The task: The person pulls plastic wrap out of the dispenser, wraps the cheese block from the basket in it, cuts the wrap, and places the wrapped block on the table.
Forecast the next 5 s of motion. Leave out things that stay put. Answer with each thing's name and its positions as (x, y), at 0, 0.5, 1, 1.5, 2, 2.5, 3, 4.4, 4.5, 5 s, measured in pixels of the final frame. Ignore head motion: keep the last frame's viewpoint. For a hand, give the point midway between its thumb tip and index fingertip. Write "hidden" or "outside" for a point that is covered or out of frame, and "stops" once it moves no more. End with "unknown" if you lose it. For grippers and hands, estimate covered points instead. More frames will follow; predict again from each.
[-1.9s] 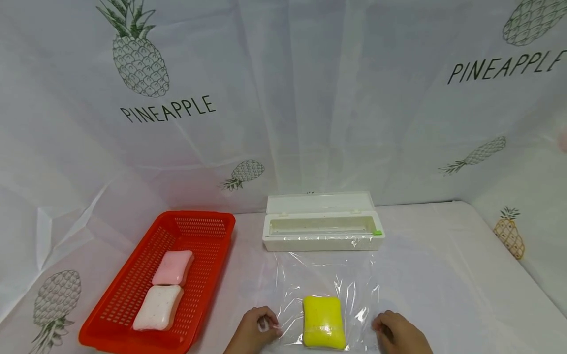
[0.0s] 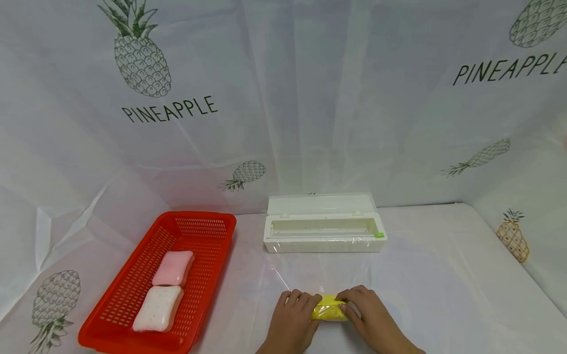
yellow cheese block: (329, 309) (324, 287) (322, 277) (321, 273) stops
clear plastic wrap sheet: (325, 286) (326, 275) stops
left hand: (323, 317) (320, 283) (320, 286) (320, 280) (320, 279) (320, 280) (345, 269) (378, 239) (377, 239) (372, 239)
right hand: (339, 309) (326, 294) (326, 291) (324, 284) (357, 254) (376, 239) stops

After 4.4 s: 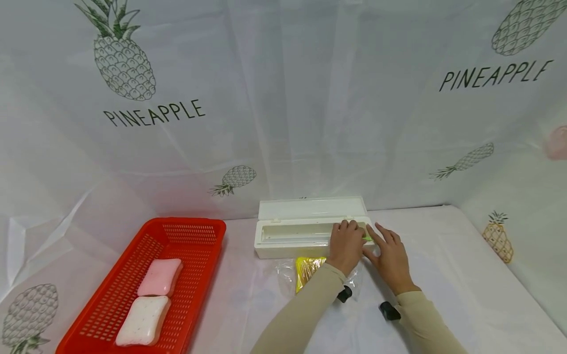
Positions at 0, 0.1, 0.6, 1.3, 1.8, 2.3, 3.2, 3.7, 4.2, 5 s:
green sliding cutter tab: (367, 239) (366, 238) (362, 239) (363, 239) (358, 240) (339, 240) (293, 242) (269, 243) (258, 243) hidden
left hand: (370, 241) (368, 241) (364, 241) (366, 243) (360, 242) (342, 244) (295, 246) (270, 246) (257, 246) (279, 249)

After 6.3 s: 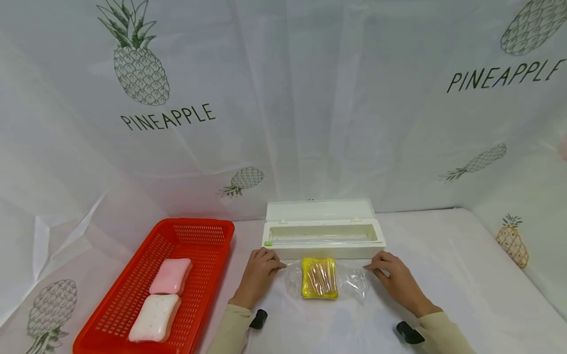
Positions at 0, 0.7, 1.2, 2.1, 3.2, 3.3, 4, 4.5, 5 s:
yellow cheese block: (320, 278) (325, 282) (323, 281) (322, 286) (325, 293) stops
clear plastic wrap sheet: (324, 278) (329, 284) (328, 284) (324, 288) (325, 292) stops
left hand: (284, 271) (275, 280) (314, 268) (324, 288) (325, 316) (323, 315) (322, 302) (320, 300) (324, 313)
right hand: (373, 275) (385, 292) (373, 280) (334, 303) (342, 315) (341, 312) (339, 297) (333, 302) (332, 308)

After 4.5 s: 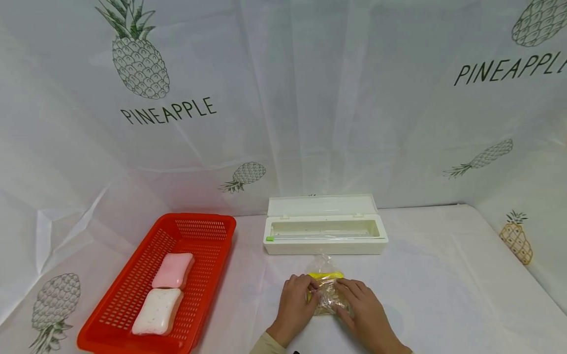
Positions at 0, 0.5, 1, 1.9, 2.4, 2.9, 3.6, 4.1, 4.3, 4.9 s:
yellow cheese block: (326, 293) (326, 294) (326, 294) (329, 310) (330, 310) (330, 309) (330, 311) (328, 314) stops
clear plastic wrap sheet: (326, 289) (326, 290) (326, 290) (329, 305) (330, 305) (330, 305) (330, 311) (328, 314) stops
left hand: (322, 296) (326, 309) (325, 311) (329, 329) (320, 297) (318, 289) (324, 299) (327, 313) (328, 320) (329, 324)
right hand: (336, 299) (334, 305) (334, 309) (336, 321) (340, 295) (341, 289) (340, 305) (340, 311) (339, 318) (333, 336)

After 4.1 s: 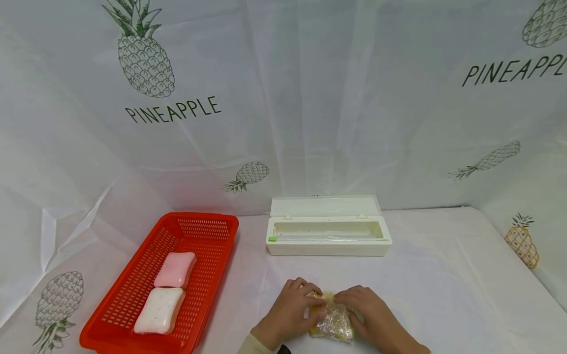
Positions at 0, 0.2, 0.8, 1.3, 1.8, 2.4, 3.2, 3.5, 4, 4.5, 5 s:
left hand: (330, 314) (331, 321) (332, 326) (335, 329) (332, 330) (332, 340) (330, 331) (330, 326) (323, 307) (322, 307) (327, 320)
right hand: (343, 312) (341, 320) (336, 338) (338, 345) (337, 337) (344, 337) (337, 327) (341, 320) (343, 317) (347, 318) (350, 321)

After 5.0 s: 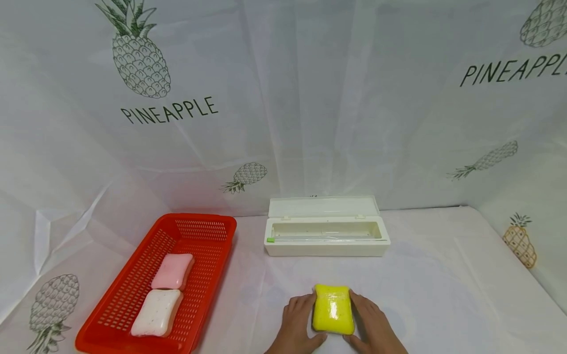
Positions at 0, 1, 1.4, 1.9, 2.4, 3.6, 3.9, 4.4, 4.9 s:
yellow cheese block: (333, 310) (381, 301) (409, 296) (429, 286) (440, 286) stops
clear plastic wrap sheet: (333, 310) (381, 301) (409, 296) (429, 286) (440, 286) stops
left hand: (326, 321) (369, 311) (397, 306) (419, 302) (434, 312) (318, 277) (298, 260) (288, 241) (288, 240)
right hand: (348, 322) (397, 311) (428, 304) (454, 300) (469, 301) (389, 278) (366, 268) (365, 238) (365, 237)

